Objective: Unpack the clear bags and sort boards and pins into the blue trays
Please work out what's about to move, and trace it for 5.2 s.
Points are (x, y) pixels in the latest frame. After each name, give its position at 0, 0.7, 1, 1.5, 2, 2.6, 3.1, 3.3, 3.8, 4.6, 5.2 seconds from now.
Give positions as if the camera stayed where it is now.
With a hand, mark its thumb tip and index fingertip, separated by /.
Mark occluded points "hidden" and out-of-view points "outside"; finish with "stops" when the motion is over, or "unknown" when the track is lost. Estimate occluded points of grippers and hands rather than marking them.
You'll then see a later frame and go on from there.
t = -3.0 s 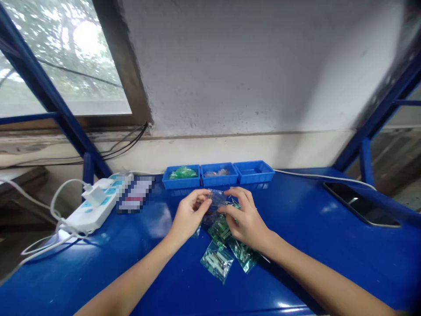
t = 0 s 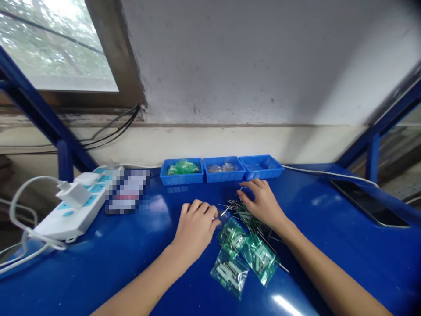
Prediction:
small clear plastic bag: hidden (221, 206) (226, 206) (226, 201) (382, 133) hidden hidden hidden hidden hidden hidden
green bag of parts: (230, 273) (230, 273) (230, 273) (230, 273) (230, 273) (230, 273) (230, 273) (230, 273) (239, 266) (213, 249) (212, 253)
green bag of parts: (261, 259) (261, 259) (261, 259) (261, 259) (261, 259) (261, 259) (261, 259) (261, 259) (257, 246) (234, 233) (239, 254)
green bag of parts: (192, 226) (192, 226) (192, 226) (192, 226) (192, 226) (192, 226) (192, 226) (192, 226) (199, 218) (206, 210) (194, 220)
green bag of parts: (232, 236) (232, 236) (232, 236) (232, 236) (232, 236) (232, 236) (232, 236) (232, 236) (237, 229) (224, 226) (225, 234)
pile of metal pins: (253, 223) (253, 223) (253, 223) (253, 223) (253, 223) (253, 223) (253, 223) (253, 223) (241, 202) (224, 209) (230, 221)
thin metal pin: hidden hidden hidden hidden hidden (210, 207) (215, 209) (256, 161) hidden hidden hidden
left hand: (219, 221)/(217, 221) (212, 205)/(216, 202) (219, 204)/(222, 210) (220, 218)/(227, 217) (183, 206)/(199, 198) (205, 205)/(207, 211) (209, 204)/(209, 215) (217, 233)/(219, 215) (229, 247)/(230, 212) (207, 210)/(213, 209) (194, 200)/(196, 203)
right hand: (240, 193)/(239, 187) (228, 209)/(222, 207) (236, 208)/(226, 206) (227, 202)/(232, 216) (310, 153)/(320, 137) (215, 211)/(211, 209) (222, 212)/(219, 211) (258, 169)/(257, 163) (263, 279)/(243, 211) (232, 254)/(218, 203) (230, 244)/(221, 201)

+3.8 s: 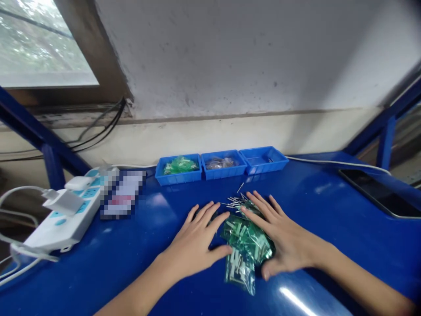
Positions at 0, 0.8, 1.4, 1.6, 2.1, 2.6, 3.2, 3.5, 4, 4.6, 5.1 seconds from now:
green bag of parts: (240, 270) (211, 253) (210, 257) stops
green bag of parts: (259, 247) (234, 235) (240, 258) stops
green bag of parts: (198, 228) (202, 212) (190, 221) (187, 223) (175, 227) stops
green bag of parts: (237, 232) (222, 230) (221, 237) stops
pile of metal pins: (241, 205) (222, 216) (227, 236) (253, 254) stops
thin metal pin: hidden hidden hidden hidden (226, 218) (256, 181) hidden hidden hidden hidden hidden
thin metal pin: hidden hidden hidden hidden hidden hidden hidden (227, 223) (226, 224) (280, 151) hidden
left hand: (229, 250)/(229, 212) (204, 210)/(211, 209) (191, 200)/(193, 202) (205, 206)/(207, 208) (219, 220)/(219, 219) (202, 205)/(207, 204) (202, 207)/(204, 210) (223, 223)/(222, 230) (220, 222)/(221, 229) (205, 215)/(206, 213) (198, 213)/(202, 216)
right hand: (265, 281)/(243, 211) (232, 258)/(216, 203) (230, 248)/(219, 202) (231, 228)/(224, 204) (235, 223)/(232, 222) (264, 186)/(260, 183) (238, 212)/(233, 192) (233, 227)/(229, 224) (235, 228)/(233, 223) (291, 164)/(289, 162) (235, 210)/(232, 202)

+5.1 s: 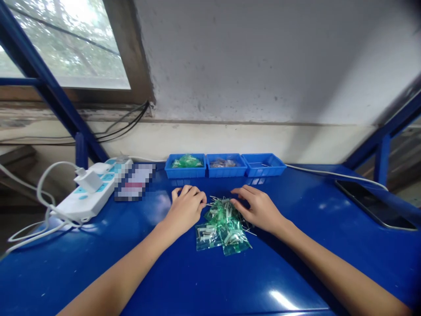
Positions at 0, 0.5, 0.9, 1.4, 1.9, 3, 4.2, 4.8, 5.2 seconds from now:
thin metal pin: hidden (221, 199) (226, 207) (225, 205) hidden hidden hidden hidden hidden
left hand: (201, 203)/(204, 206) (209, 198)/(217, 198) (220, 208)/(220, 209) (217, 203)/(218, 208) (202, 199)/(203, 203) (218, 205)/(220, 207) (210, 197)/(211, 204) (216, 203)/(217, 208) (223, 217)/(220, 213)
right hand: (234, 200)/(232, 195) (231, 208)/(228, 201) (232, 211)/(230, 210) (236, 209)/(234, 208) (256, 184)/(256, 186) (231, 207)/(231, 208) (231, 208)/(228, 201) (235, 209)/(231, 206) (233, 212)/(229, 207)

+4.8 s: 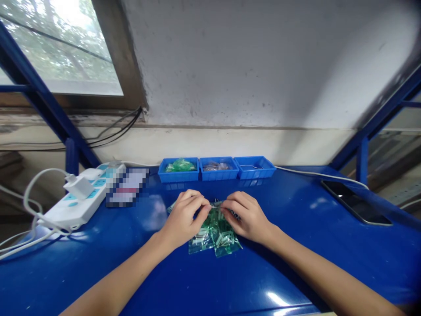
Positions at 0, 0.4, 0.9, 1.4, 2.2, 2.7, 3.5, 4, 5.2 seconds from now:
green bag of parts: (171, 209) (171, 209) (171, 209) (171, 209) (171, 209) (171, 209) (171, 209) (171, 209) (216, 214)
thin metal pin: hidden hidden (196, 213) (203, 213) (255, 159) hidden hidden hidden hidden
left hand: (207, 206)/(208, 211) (215, 219)/(212, 216) (188, 210)/(190, 210) (198, 212)/(198, 216) (205, 203)/(208, 201) (199, 208)/(200, 207) (202, 204)/(204, 208) (208, 207)/(208, 213) (210, 225)/(222, 236)
right hand: (226, 211)/(221, 209) (224, 215)/(220, 210) (219, 222)/(215, 216) (218, 222)/(213, 210) (261, 165)/(262, 162) (231, 196)/(231, 186) (225, 208)/(220, 201) (223, 213)/(222, 212) (219, 212)/(213, 206)

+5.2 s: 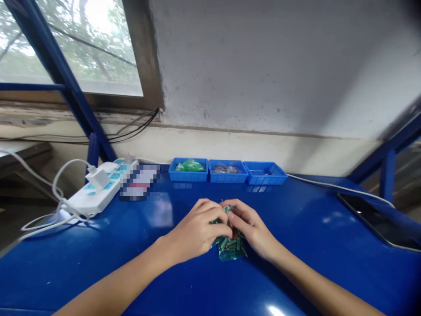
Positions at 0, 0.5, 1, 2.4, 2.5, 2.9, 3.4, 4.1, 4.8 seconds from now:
green bag of parts: (224, 216) (223, 209) (191, 165) hidden hidden hidden hidden hidden hidden
green bag of parts: (217, 221) (217, 221) (217, 221) (229, 206) (229, 206) (222, 205) (226, 206) (196, 164) hidden
green bag of parts: hidden hidden hidden (230, 221) (230, 221) (230, 221) (230, 221) (230, 221) (225, 209)
left hand: (218, 226)/(230, 239) (214, 201)/(219, 213) (184, 164)/(185, 165) (217, 214)/(223, 214) (219, 217)/(225, 215) (216, 203)/(219, 207) (224, 216)/(227, 217) (191, 164)/(191, 162) (218, 216)/(215, 204)
right hand: (228, 214)/(222, 208) (238, 220)/(230, 226) (233, 216)/(227, 210) (233, 210)/(229, 211) (235, 207)/(230, 213) (237, 216)/(222, 205) (235, 208)/(229, 216) (234, 216)/(225, 208) (231, 217)/(225, 209)

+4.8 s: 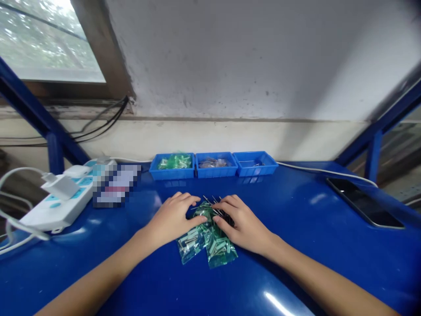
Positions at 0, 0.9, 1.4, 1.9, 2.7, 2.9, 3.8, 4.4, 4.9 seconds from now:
green bag of parts: (191, 246) (191, 246) (191, 246) (191, 246) (191, 246) (191, 246) (191, 246) (190, 247) (184, 226)
green bag of parts: (205, 215) (201, 216) (201, 211) (196, 227) (177, 158) (182, 159) (173, 163) stops
left hand: (203, 217)/(201, 203) (197, 206)/(205, 223) (197, 213)/(205, 202) (190, 201)/(206, 215) (172, 157)/(175, 157) (172, 166)/(174, 167) (160, 170)/(163, 171) (187, 247)/(193, 222) (189, 222)/(185, 219)
right hand: (217, 217)/(211, 209) (220, 221)/(208, 214) (215, 229)/(208, 218) (224, 218)/(205, 206) (216, 222)/(207, 213) (214, 224)/(205, 216) (212, 229)/(204, 218) (210, 231)/(204, 218) (214, 222)/(206, 216)

